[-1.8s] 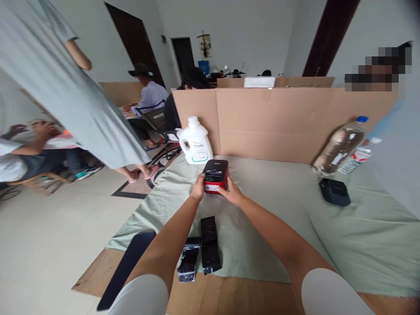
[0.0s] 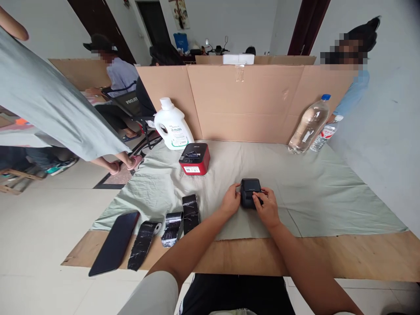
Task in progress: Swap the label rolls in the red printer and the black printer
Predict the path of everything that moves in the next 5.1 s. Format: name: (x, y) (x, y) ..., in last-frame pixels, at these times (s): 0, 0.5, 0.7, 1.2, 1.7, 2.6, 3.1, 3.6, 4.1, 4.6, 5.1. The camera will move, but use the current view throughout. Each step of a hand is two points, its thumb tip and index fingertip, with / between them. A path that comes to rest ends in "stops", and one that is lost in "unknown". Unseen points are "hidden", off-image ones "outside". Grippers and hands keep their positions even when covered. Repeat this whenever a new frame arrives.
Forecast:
left hand: (239, 193)/(241, 184) (242, 191)/(246, 178) (242, 191)/(245, 178) (243, 189)/(244, 180) (246, 176)/(241, 174) (251, 189)/(253, 184) (250, 188)/(254, 186) (253, 189)/(254, 185) (253, 190)/(253, 183) (250, 188)/(252, 184) (256, 185)/(258, 183)
right hand: (255, 196)/(253, 193) (254, 194)/(260, 184) (254, 194)/(263, 184) (257, 194)/(260, 183) (259, 193)/(262, 185) (262, 192)/(259, 188) (259, 193)/(258, 188) (260, 193)/(258, 188) (257, 195)/(255, 188) stops

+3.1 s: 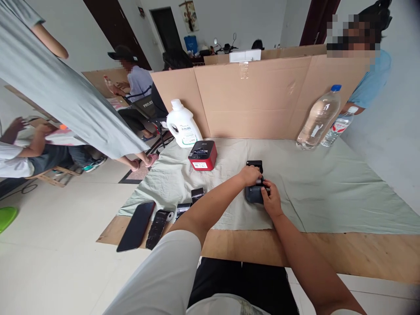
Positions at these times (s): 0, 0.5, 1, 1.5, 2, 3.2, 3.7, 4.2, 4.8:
small black label printer: (255, 186) (255, 186) (253, 187) (253, 187) (254, 189) (252, 187) (261, 184) (263, 182) (262, 180)
black label roll with silvery streaks: (182, 211) (182, 211) (182, 211) (182, 211) hidden (182, 218) (203, 208) (263, 183) (262, 183)
thin white label roll with black tail: (259, 180) (260, 182) (259, 180) (259, 181) (258, 178) (204, 206) stops
left hand: (255, 183)/(259, 182) (258, 185)/(259, 181) (257, 186)/(258, 179) (255, 184)/(257, 180) (259, 179)/(262, 178) (185, 208)/(191, 203) (202, 204)/(206, 197) (262, 182)/(266, 177) (253, 175)/(255, 170)
right hand: (263, 188)/(263, 183) (264, 189)/(263, 183) (261, 190)/(259, 184) (260, 191)/(260, 185) (261, 191)/(260, 185) (261, 191)/(260, 185) (263, 190)/(265, 186) (256, 196)/(267, 185) (259, 196)/(263, 183)

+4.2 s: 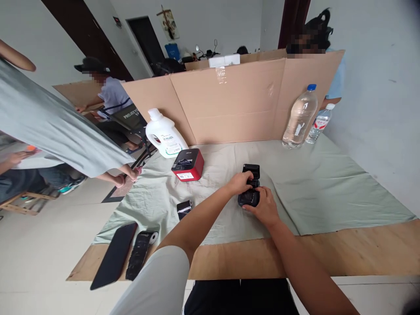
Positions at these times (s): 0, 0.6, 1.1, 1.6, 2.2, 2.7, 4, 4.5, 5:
red and black label printer: (188, 165) (188, 165) (188, 165) (188, 165) (188, 165) (188, 165) (188, 165) (192, 166) (244, 190)
small black label printer: (249, 188) (250, 187) (246, 191) (245, 195) (246, 194) (244, 194) (297, 163) stops
left hand: (251, 187)/(254, 180) (241, 181)/(243, 175) (237, 185)/(237, 178) (234, 187)/(242, 183) (242, 197)/(245, 192) (224, 192)/(229, 188) (195, 176)/(197, 174) (180, 166)/(184, 163) (231, 200)/(228, 188)
right hand: (245, 203)/(256, 190) (248, 202)/(252, 188) (246, 207)/(247, 195) (248, 201)/(249, 199) (243, 206)/(250, 190) (234, 205)/(248, 186) (227, 175)/(230, 160) unknown

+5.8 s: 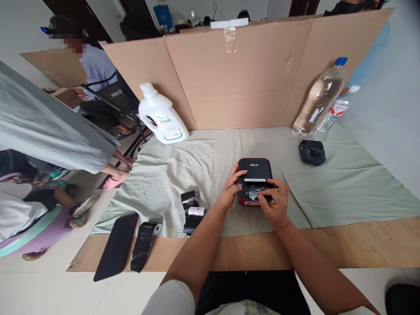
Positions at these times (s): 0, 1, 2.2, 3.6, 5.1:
black label roll with wide tail: (191, 208) (191, 208) (191, 208) (204, 220) (256, 193)
black label roll with white core: hidden (255, 186) (234, 183) (159, 203) (159, 203)
left hand: (240, 189)/(246, 173) (241, 187)/(243, 168) (232, 176)/(233, 166) (195, 211)/(206, 205) (246, 158)/(246, 144)
right hand: (261, 195)/(261, 194) (269, 196)/(268, 180) (276, 192)/(267, 182) (271, 190)/(267, 182) (255, 203)/(261, 189)

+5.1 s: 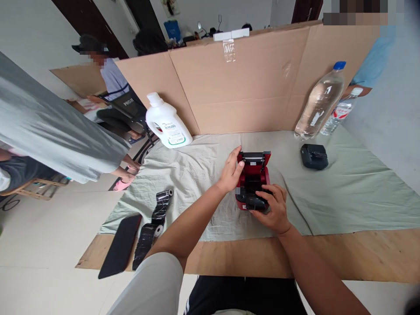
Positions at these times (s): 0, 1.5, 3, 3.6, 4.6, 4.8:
red and black label printer: (253, 185) (242, 179) (187, 150) stops
small black label printer: (314, 157) (314, 157) (314, 157) (309, 157) (248, 191) (248, 191)
left hand: (241, 162)/(242, 148) (231, 185)/(227, 172) unknown
right hand: (251, 206)/(257, 193) (239, 197)/(259, 171) (209, 159)/(211, 146) (301, 158)/(319, 148) (244, 205)/(249, 186) (245, 205)/(248, 188)

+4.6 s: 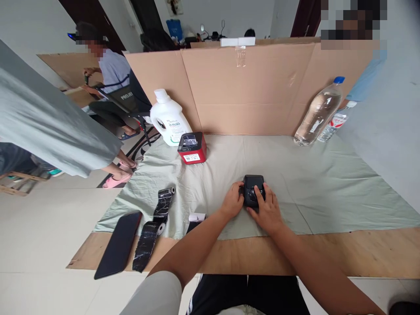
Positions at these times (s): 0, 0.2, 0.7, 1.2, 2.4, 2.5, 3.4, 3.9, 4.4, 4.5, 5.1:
small black label printer: (253, 191) (254, 191) (254, 190) (254, 191) (257, 193) (257, 191) (259, 189) stops
black label roll with silvery streaks: hidden hidden hidden hidden (255, 191) (255, 191) (258, 188) (207, 194) (191, 204) stops
thin white label roll with black tail: (197, 218) (197, 218) (197, 218) (197, 218) (197, 218) (197, 218) (197, 218) (197, 218) (201, 218) (205, 220) (258, 180)
left hand: (241, 196)/(244, 184) (241, 189)/(242, 177) (245, 188)/(250, 173) (243, 188)/(248, 173) (243, 184)/(246, 181) (244, 182)/(249, 178) (255, 185)/(256, 181) (204, 189)/(206, 182) (198, 220)/(202, 215) (204, 223)/(208, 218) (256, 181)/(258, 177)
right hand: (249, 205)/(255, 186) (250, 205)/(253, 188) (251, 204)/(253, 189) (247, 205)/(256, 186) (247, 205)/(262, 180) (247, 205)/(263, 180) (247, 204)/(265, 181) (248, 203)/(264, 181) (249, 203)/(261, 183) (249, 203)/(260, 184) (262, 196)/(258, 191)

